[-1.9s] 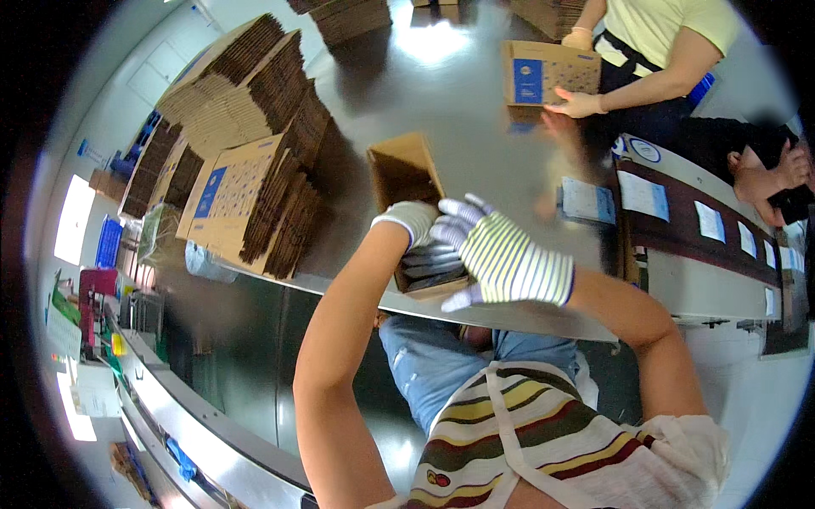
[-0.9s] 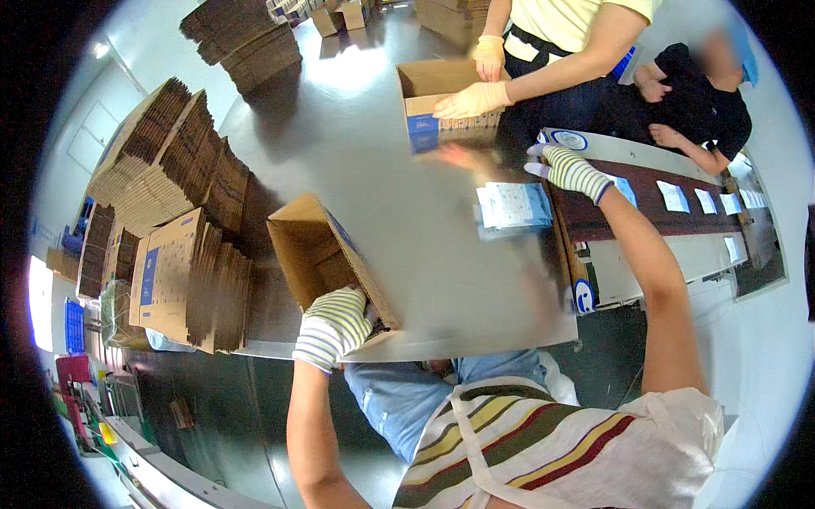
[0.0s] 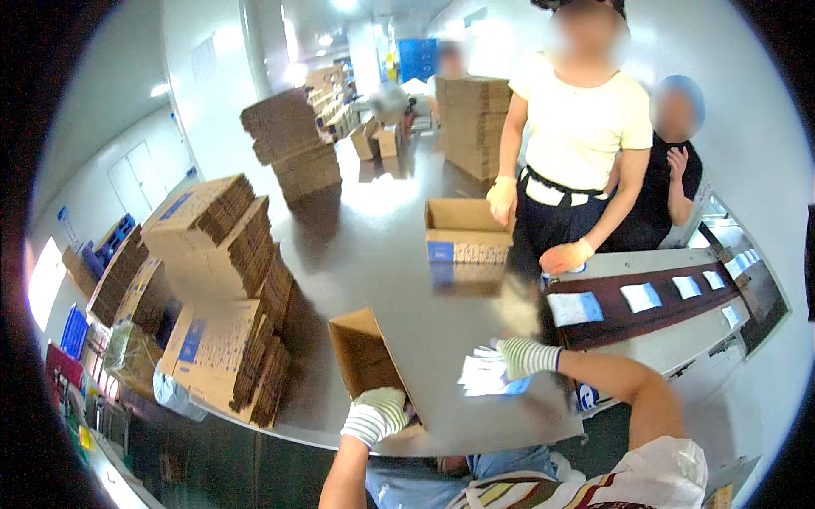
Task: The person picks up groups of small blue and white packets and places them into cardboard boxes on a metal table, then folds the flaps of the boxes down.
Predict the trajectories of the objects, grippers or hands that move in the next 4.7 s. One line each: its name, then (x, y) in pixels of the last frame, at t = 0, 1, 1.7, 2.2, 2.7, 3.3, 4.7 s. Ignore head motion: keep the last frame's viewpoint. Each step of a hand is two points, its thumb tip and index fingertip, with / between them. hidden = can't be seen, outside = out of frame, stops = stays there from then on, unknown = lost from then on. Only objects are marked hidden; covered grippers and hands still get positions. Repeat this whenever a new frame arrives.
bunch of blue and white packets: (494, 373) (406, 331) (384, 399) (392, 402) (400, 405) (403, 405) (395, 399)
bunch of blue and white packets: hidden hidden (529, 326) (529, 326) (529, 326) (529, 326) (369, 358)
left hand: (412, 408)/(397, 406) (386, 358)/(379, 355) (383, 374)/(385, 377) (393, 382)/(388, 378) (396, 388)/(387, 379) (393, 387)/(386, 377) (411, 381)/(400, 377)
right hand: (499, 375)/(486, 345) (409, 336)/(403, 310) (397, 445)/(390, 424) (404, 438)/(397, 422) (548, 307)/(551, 297) (538, 306)/(528, 299) (386, 359)/(384, 314)

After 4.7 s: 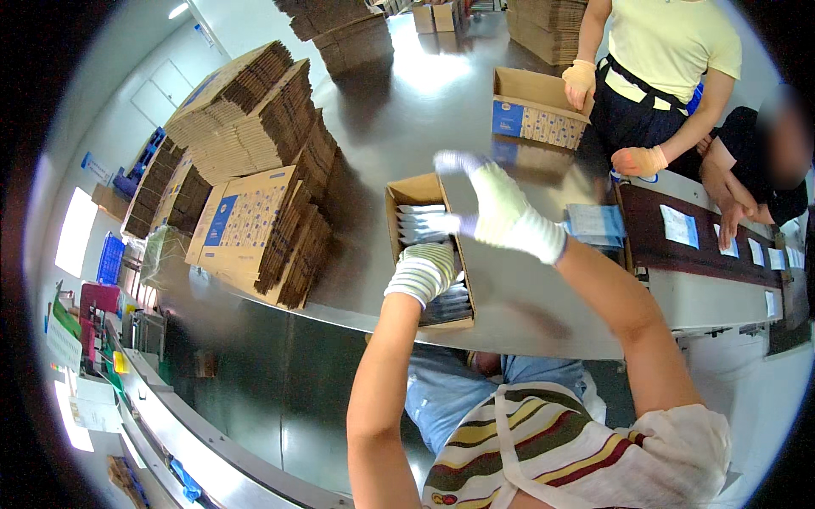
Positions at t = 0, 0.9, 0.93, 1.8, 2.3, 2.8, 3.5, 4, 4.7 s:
cardboard box with blue label: (429, 251) (414, 33) (414, 33) (414, 33) (414, 33) hidden hidden hidden hidden
cardboard box with blue label: (242, 223) (242, 223) (242, 225) (260, 222) (456, 264) (439, 262) (428, 253) (425, 251) (440, 264)
left hand: (462, 261)/(450, 254) (319, 245)/(314, 216) (309, 234)/(303, 203) (265, 307)/(245, 273) (328, 266)/(308, 254) (362, 303)/(338, 259) (410, 247)/(385, 270) (429, 282)/(397, 246) (422, 332)/(431, 327)
right hand: (440, 230)/(444, 175) (436, 272)/(437, 236) (440, 278)/(441, 243) (460, 269)/(455, 251) (544, 218)/(530, 227) (481, 219)/(491, 192) (457, 237)/(470, 231) (475, 234)/(478, 198) (408, 287)/(402, 272)

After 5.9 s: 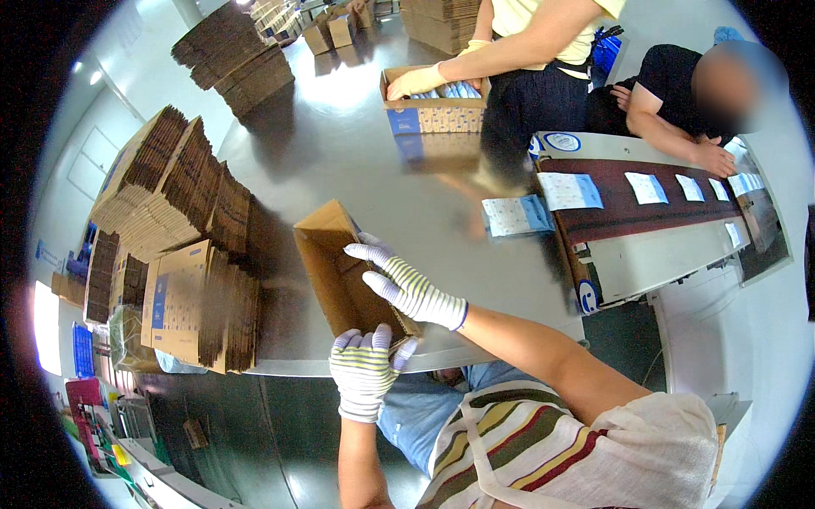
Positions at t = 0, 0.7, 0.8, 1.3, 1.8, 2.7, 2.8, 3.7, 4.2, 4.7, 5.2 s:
cardboard box with blue label: (354, 280) (347, 279) (346, 279) (348, 279) (345, 282) (347, 273) (347, 274) (337, 283) (337, 285) (339, 280) (341, 274)
bunch of blue and white packets: hidden hidden hidden hidden hidden (513, 215) (513, 215) (513, 215) (513, 215) (511, 209) (359, 260)
left hand: (412, 343)/(387, 330) (392, 335)/(383, 331) (393, 335)/(383, 331) (396, 334)/(384, 331) (393, 334)/(385, 331) (403, 330)/(392, 327) (408, 330)/(391, 321) (402, 333)/(383, 319) (403, 333)/(385, 323) (405, 333)/(388, 323) (404, 339)/(392, 307)

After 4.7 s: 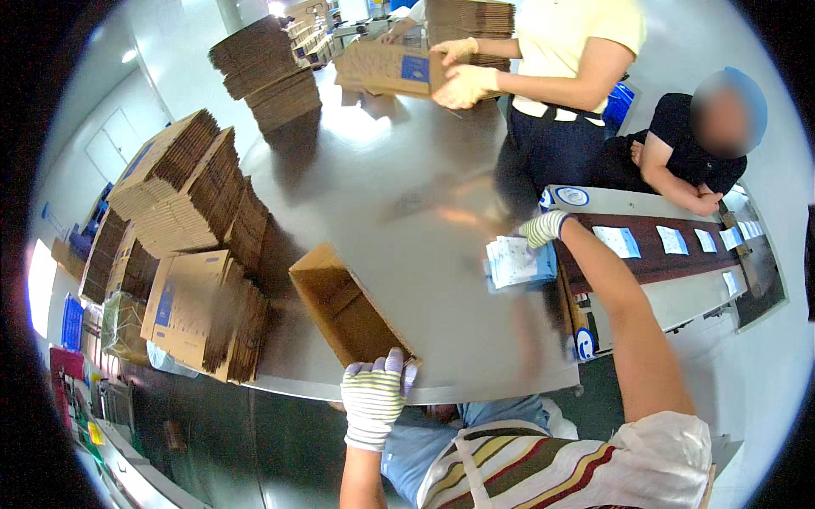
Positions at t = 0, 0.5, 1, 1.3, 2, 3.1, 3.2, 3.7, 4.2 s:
cardboard box with blue label: (350, 312) (352, 306) (359, 307) (359, 307) (340, 302) (351, 306) (348, 306) (348, 307) (370, 302)
bunch of blue and white packets: (520, 261) (400, 301) (345, 343) (370, 356) hidden hidden hidden hidden (390, 355)
bunch of blue and white packets: hidden hidden (526, 267) (526, 267) (526, 267) (517, 265) (514, 271) (398, 262) (353, 288)
left hand: (410, 367)/(395, 356) (408, 373)/(400, 342) (394, 356)/(385, 336) (365, 309)/(363, 306) (386, 343)/(375, 342) (384, 341)/(375, 336) (383, 340)/(374, 334) (386, 336)/(375, 332) (386, 299)/(376, 294)
right hand: (527, 257)/(513, 239) (439, 301)/(429, 258) (388, 343)/(372, 311) (396, 363)/(371, 318) (414, 366)/(408, 341) (533, 250)/(518, 237) (523, 267)/(513, 253) (395, 276)/(377, 258) (377, 307)/(364, 270)

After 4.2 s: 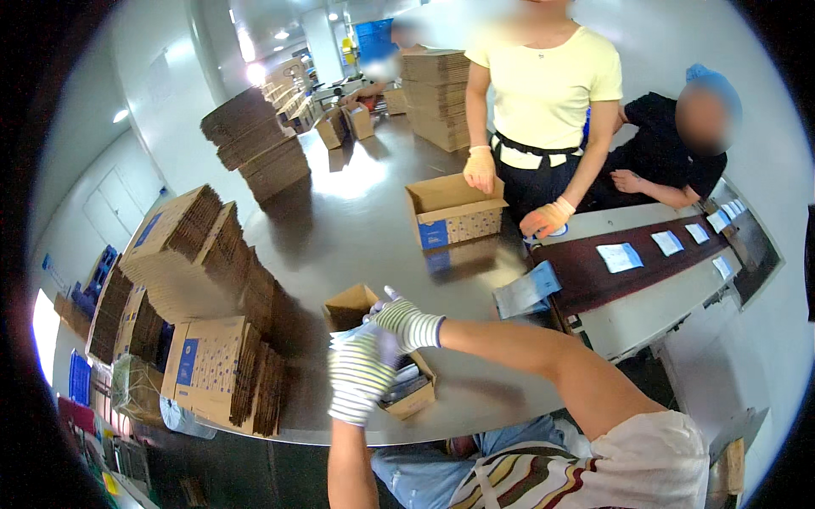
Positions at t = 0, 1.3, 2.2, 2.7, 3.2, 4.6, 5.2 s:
cardboard box with blue label: (379, 350) (366, 362) (364, 361) (381, 373) (381, 357) (369, 359) (355, 342)
bunch of blue and white packets: (363, 338) (389, 379) (391, 379) hidden hidden hidden (359, 339)
bunch of blue and white packets: (525, 294) (525, 294) (508, 317) (335, 316) (353, 344) (338, 324) (338, 324)
left hand: (394, 346)/(384, 342) (391, 370)/(375, 358) (393, 369)/(377, 359) (400, 359)/(384, 344) (416, 367)/(400, 360) (383, 365)/(386, 351) (333, 261)/(314, 238)
right hand: (387, 354)/(371, 322) (515, 300)/(511, 288) (513, 321)/(502, 304) (354, 332)/(335, 305) (361, 333)/(350, 321) (406, 421)/(404, 406) (373, 393)/(372, 383)

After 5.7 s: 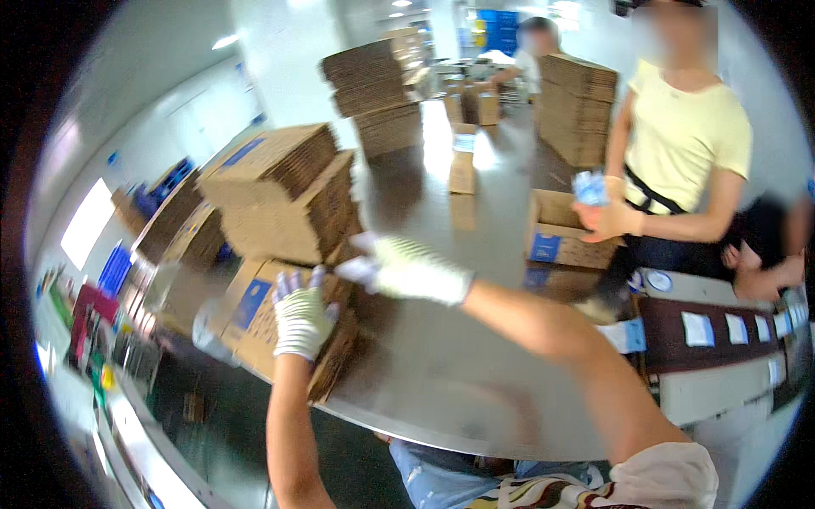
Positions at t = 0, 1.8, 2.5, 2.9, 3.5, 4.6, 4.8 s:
cardboard box with blue label: (270, 312) (425, 390) (496, 413) (482, 410) (487, 408) (463, 392) (469, 389)
left hand: (331, 308)/(319, 272) outside/(396, 494) (397, 446)/(377, 421) (389, 445)/(371, 423) (393, 442)/(379, 420) (373, 389)/(349, 368) (402, 408)/(373, 373)
right hand: (348, 279)/(354, 254) (599, 228)/(641, 149) (587, 307)/(609, 259) (586, 236)/(629, 171) (611, 225)/(640, 158) (516, 343)/(517, 312) (497, 350)/(506, 313)

